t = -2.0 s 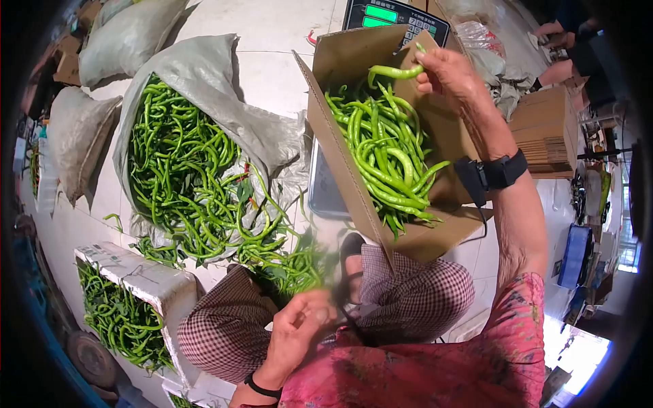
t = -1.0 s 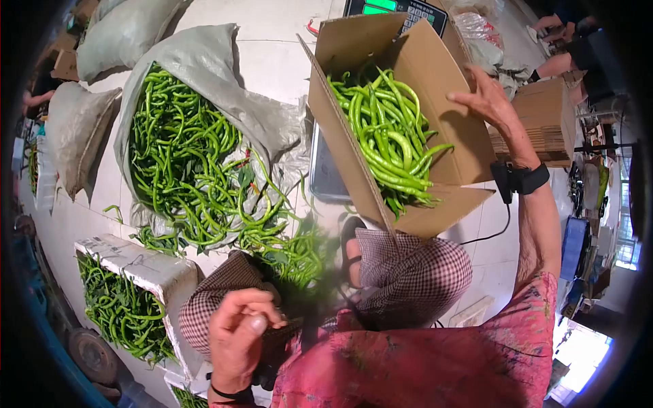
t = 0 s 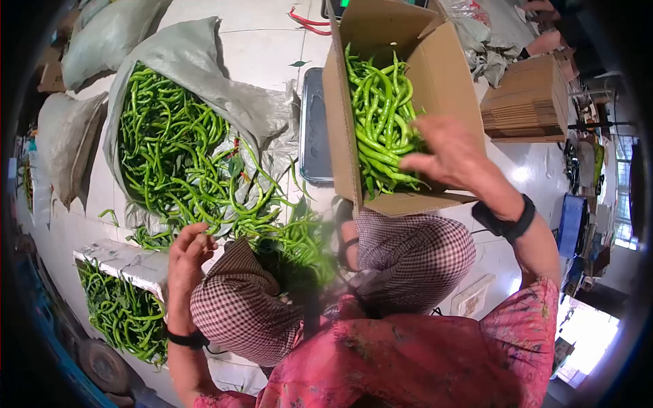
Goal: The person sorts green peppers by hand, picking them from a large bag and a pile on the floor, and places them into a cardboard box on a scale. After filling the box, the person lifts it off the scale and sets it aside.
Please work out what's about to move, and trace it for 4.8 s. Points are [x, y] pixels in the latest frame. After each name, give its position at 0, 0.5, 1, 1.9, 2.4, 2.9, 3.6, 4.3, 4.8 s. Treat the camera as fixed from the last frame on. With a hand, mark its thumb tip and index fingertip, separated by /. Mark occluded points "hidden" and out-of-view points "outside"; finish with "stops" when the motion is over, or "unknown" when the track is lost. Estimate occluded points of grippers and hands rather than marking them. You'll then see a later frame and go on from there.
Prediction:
small bunch of curved green peppers: hidden hidden hidden [204, 181] [199, 194] [243, 154] [241, 189] [252, 180] [249, 181]
bunch of long green peppers: hidden hidden hidden hidden hidden hidden [181, 202] [182, 220] [224, 232]
left hand: [202, 235]/[205, 226] [219, 239]/[221, 236] [188, 222]/[183, 218] [201, 186]/[196, 187] [200, 202]/[204, 194] [187, 213]/[183, 209] [190, 205]/[181, 202] [184, 225]/[188, 226] [226, 238]/[218, 236]
right hand: [413, 157]/[423, 125] [401, 176]/[394, 154] [261, 247]/[264, 242] [220, 191]/[223, 184] [202, 214]/[202, 207] [242, 161]/[243, 161] [239, 197]/[239, 199] [248, 191]/[249, 191] [245, 191]/[246, 191]

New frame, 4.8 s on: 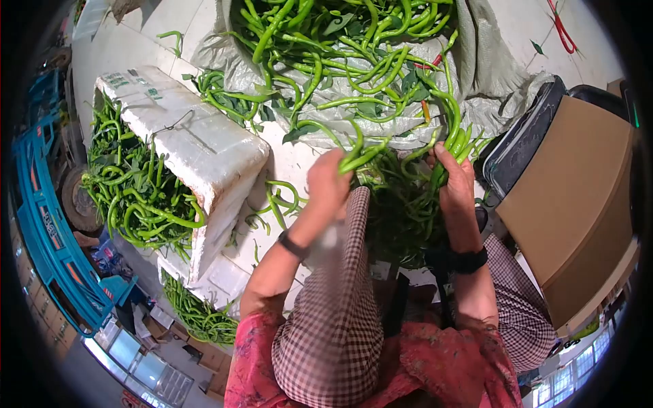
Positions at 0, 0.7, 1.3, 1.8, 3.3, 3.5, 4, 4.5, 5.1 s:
small bunch of curved green peppers: [453, 138] [451, 142] [443, 141] [464, 159] [515, 371] [520, 376] [523, 380] [517, 378] [500, 304]
bunch of long green peppers: [354, 157] [307, 186] [309, 162] [271, 167] [425, 376] [402, 374] [371, 388] [433, 378] [426, 340]
left hand: [352, 167]/[342, 156] [302, 196]/[299, 187] [307, 171]/[298, 157] [279, 168]/[289, 162] [444, 383]/[455, 355] [414, 381]/[427, 355] [369, 397]/[384, 376] [432, 391]/[442, 362] [429, 353]/[431, 327]
right hand: [441, 146]/[438, 143] [439, 147]/[438, 146] [428, 152]/[427, 149] [447, 187]/[433, 150] [507, 379]/[512, 360] [532, 375]/[529, 368] [537, 381]/[534, 378] [523, 379]/[533, 370] [492, 310]/[482, 292]

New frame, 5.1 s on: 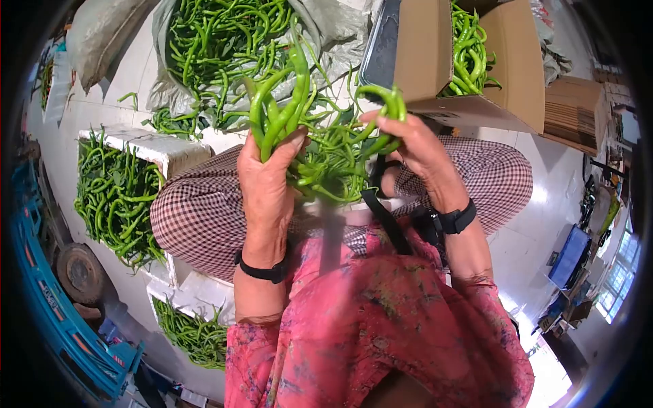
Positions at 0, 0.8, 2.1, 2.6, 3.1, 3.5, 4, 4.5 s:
small bunch of curved green peppers: [389, 117] [581, 82] hidden hidden hidden hidden hidden hidden
bunch of long green peppers: [284, 122] [272, 130] [323, 123] [339, 107] [348, 105] [347, 107] [389, 114] [402, 97]
left hand: [297, 135]/[285, 116] [281, 133]/[277, 115] [334, 126]/[330, 111] [343, 136]/[320, 102] [347, 138]/[327, 95] [345, 126]/[328, 114] [296, 126]/[309, 114] [387, 203]/[378, 190]
right hand: [380, 121]/[366, 120] [580, 90]/[556, 60] [404, 66]/[381, 68] [331, 129]/[318, 127] [339, 120]/[327, 113] [336, 140]/[336, 119] [395, 93]/[367, 75] [419, 67]/[395, 46]

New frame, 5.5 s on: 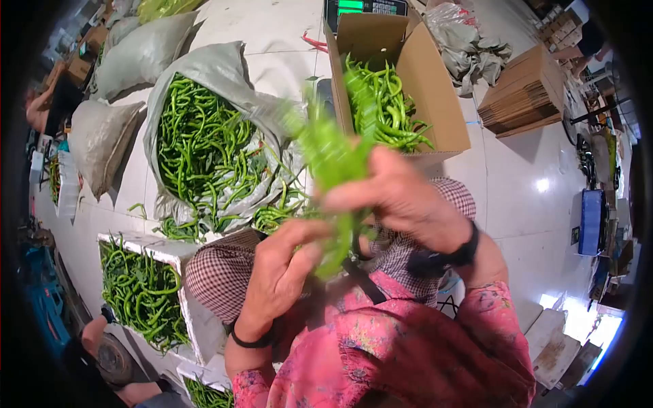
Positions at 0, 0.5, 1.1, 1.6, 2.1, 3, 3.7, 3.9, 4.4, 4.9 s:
bunch of long green peppers: [335, 168] [395, 50] [384, 73] hidden hidden hidden hidden hidden hidden hidden
large handful of green peppers: hidden hidden hidden hidden [180, 172] [183, 158] [208, 165] [221, 170] [208, 162] [223, 167]
left hand: [318, 246]/[324, 234] [186, 210]/[196, 203] [228, 202]/[233, 201] [216, 189]/[218, 191] [180, 184]/[167, 186] [187, 161]/[176, 166] [219, 175]/[217, 170] [224, 185]/[223, 183] [216, 173]/[213, 165] [225, 173]/[225, 170]
right hand: [330, 200]/[322, 171] [393, 69]/[397, 57] [388, 76]/[399, 74] [323, 68]/[323, 64] [217, 144]/[220, 138] [203, 148]/[200, 135] [221, 158]/[225, 148] [235, 164]/[238, 151] [225, 154]/[226, 145] [234, 177]/[234, 169]

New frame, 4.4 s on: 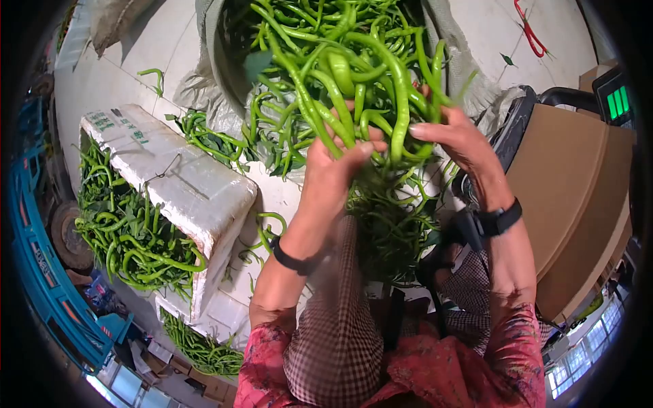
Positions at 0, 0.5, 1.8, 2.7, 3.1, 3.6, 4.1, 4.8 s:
large handful of green peppers: [352, 102] [355, 106] [264, 247] outside [437, 379] [428, 363] [441, 349] [453, 332]
left hand: [369, 148]/[356, 110] [362, 129]/[353, 111] [227, 265]/[275, 164] outside [444, 387]/[452, 364] [430, 354]/[444, 338] [443, 351]/[457, 322] [453, 337]/[461, 318]
right hand: [414, 128]/[405, 91] [372, 141]/[368, 117] [463, 215]/[457, 191] outside [500, 366]/[491, 351] [453, 379]/[453, 356] [468, 355]/[462, 336] [458, 352]/[460, 322]

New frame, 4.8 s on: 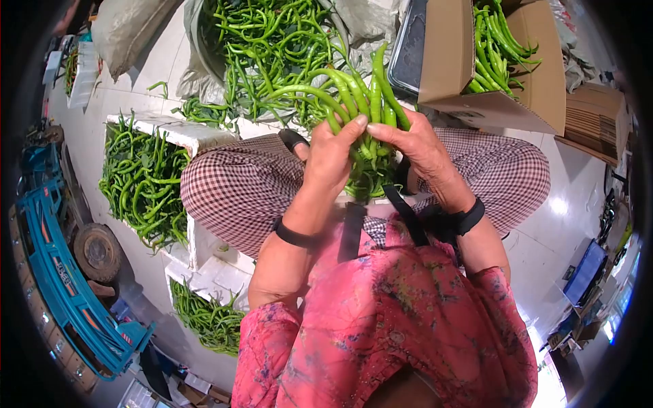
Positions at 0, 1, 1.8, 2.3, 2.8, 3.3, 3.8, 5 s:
large handful of green peppers: [359, 114] [409, 100] [382, 110] [342, 104] [358, 113] [336, 125] [329, 116] [362, 117]
small bunch of straight green peppers: hidden hidden hidden [405, 94] [393, 116] [418, 113] [428, 98] [530, 46]
left hand: [362, 118]/[365, 105] [327, 118]/[320, 100] [390, 140]/[385, 121] [356, 116]/[367, 103] [379, 115]/[373, 108] [311, 95]/[323, 88] [345, 103]/[339, 94] [358, 117]/[361, 94]
right hand: [374, 128]/[367, 109] [412, 110]/[400, 92] [392, 150]/[379, 126] [377, 138]/[375, 121] [384, 121]/[371, 109] [416, 127]/[395, 116] [411, 122]/[407, 106] [436, 154]/[471, 97]

